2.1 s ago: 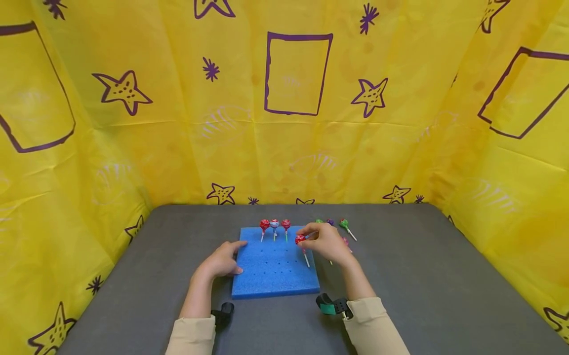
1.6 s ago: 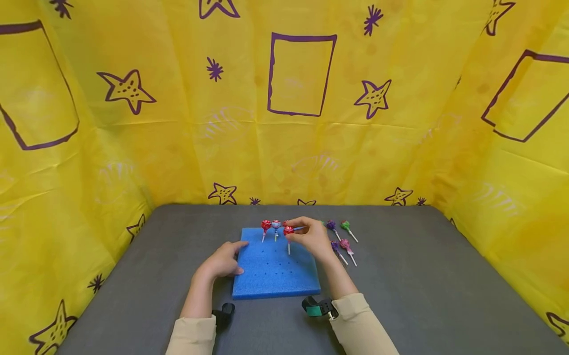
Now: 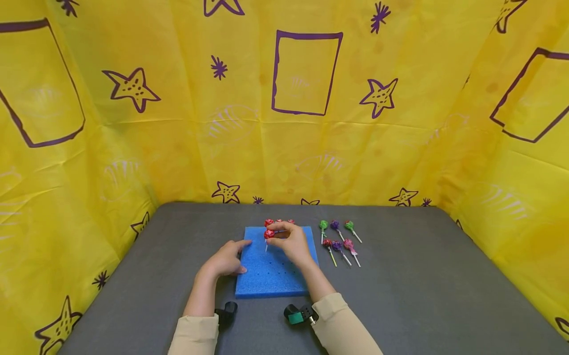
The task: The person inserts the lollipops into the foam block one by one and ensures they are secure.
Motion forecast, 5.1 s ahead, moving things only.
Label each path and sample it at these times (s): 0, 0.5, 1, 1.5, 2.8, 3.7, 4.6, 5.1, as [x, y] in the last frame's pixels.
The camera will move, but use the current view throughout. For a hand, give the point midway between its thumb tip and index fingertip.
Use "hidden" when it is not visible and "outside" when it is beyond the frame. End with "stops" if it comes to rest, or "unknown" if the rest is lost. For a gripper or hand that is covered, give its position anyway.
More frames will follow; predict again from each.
pink lollipop: [350, 248] [350, 248] [350, 248] [350, 248] [350, 248] [349, 246] [350, 243] [351, 235]
right hand: [263, 236] [263, 236] [267, 234] [277, 233] [344, 233] [345, 243] [346, 242] [347, 231]

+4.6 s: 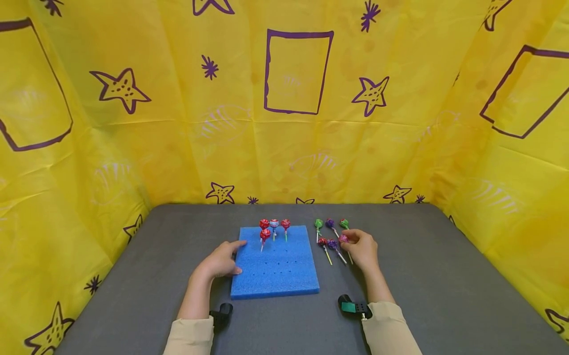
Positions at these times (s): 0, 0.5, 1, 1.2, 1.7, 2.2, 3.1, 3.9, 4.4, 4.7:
pink lollipop: [344, 242] [345, 234] [339, 229] [335, 229] [323, 231] [311, 231] [286, 232] [281, 234] [279, 236] [277, 237]
right hand: [341, 240] [341, 230] [336, 227] [332, 227] [321, 229] [307, 230] [281, 230] [276, 233] [273, 235] [271, 236]

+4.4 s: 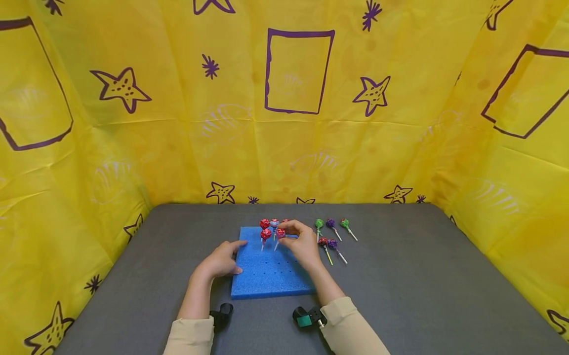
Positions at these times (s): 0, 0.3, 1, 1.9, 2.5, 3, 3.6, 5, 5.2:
right hand: [274, 234] [272, 236] [270, 236] [282, 233] [317, 227] [330, 231] [330, 240] stops

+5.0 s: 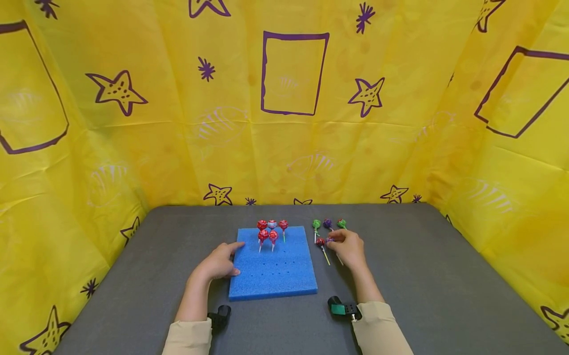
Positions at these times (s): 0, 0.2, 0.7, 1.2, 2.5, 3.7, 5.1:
purple lollipop: [330, 243] [330, 240] [328, 229] [318, 228] [291, 235] [287, 238] [285, 240]
right hand: [326, 241] [327, 237] [325, 227] [315, 225] [287, 233] stops

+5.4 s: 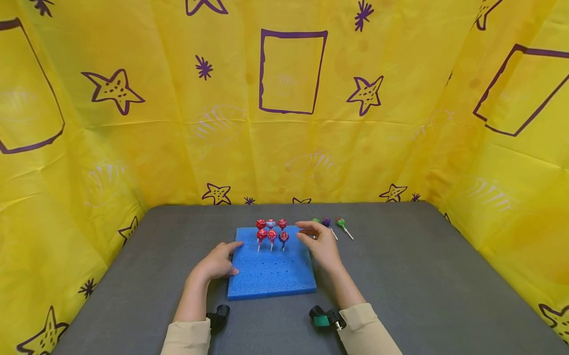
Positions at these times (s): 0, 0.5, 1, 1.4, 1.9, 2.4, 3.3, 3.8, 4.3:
red lollipop with yellow stick: hidden [322, 249] [322, 249] [320, 243] [318, 243] [320, 243] [322, 233] [321, 228] [313, 226]
right hand: [294, 231] [311, 228] [316, 233] [314, 239] [314, 243] [314, 245] [317, 229] [317, 222] [308, 221]

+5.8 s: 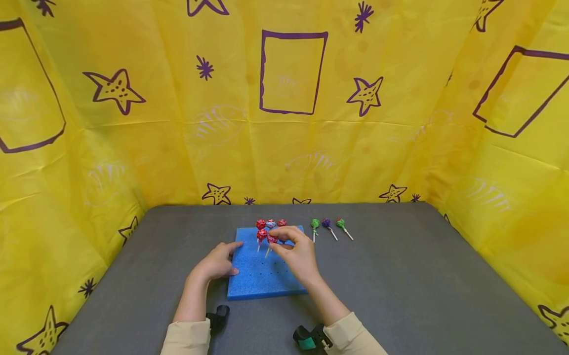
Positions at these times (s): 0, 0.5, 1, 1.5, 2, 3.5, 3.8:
red lollipop with yellow stick: [271, 242] [269, 246] [267, 249] stops
right hand: [264, 241] [263, 246] [261, 249] [259, 252] [258, 253] [319, 220] [335, 215]

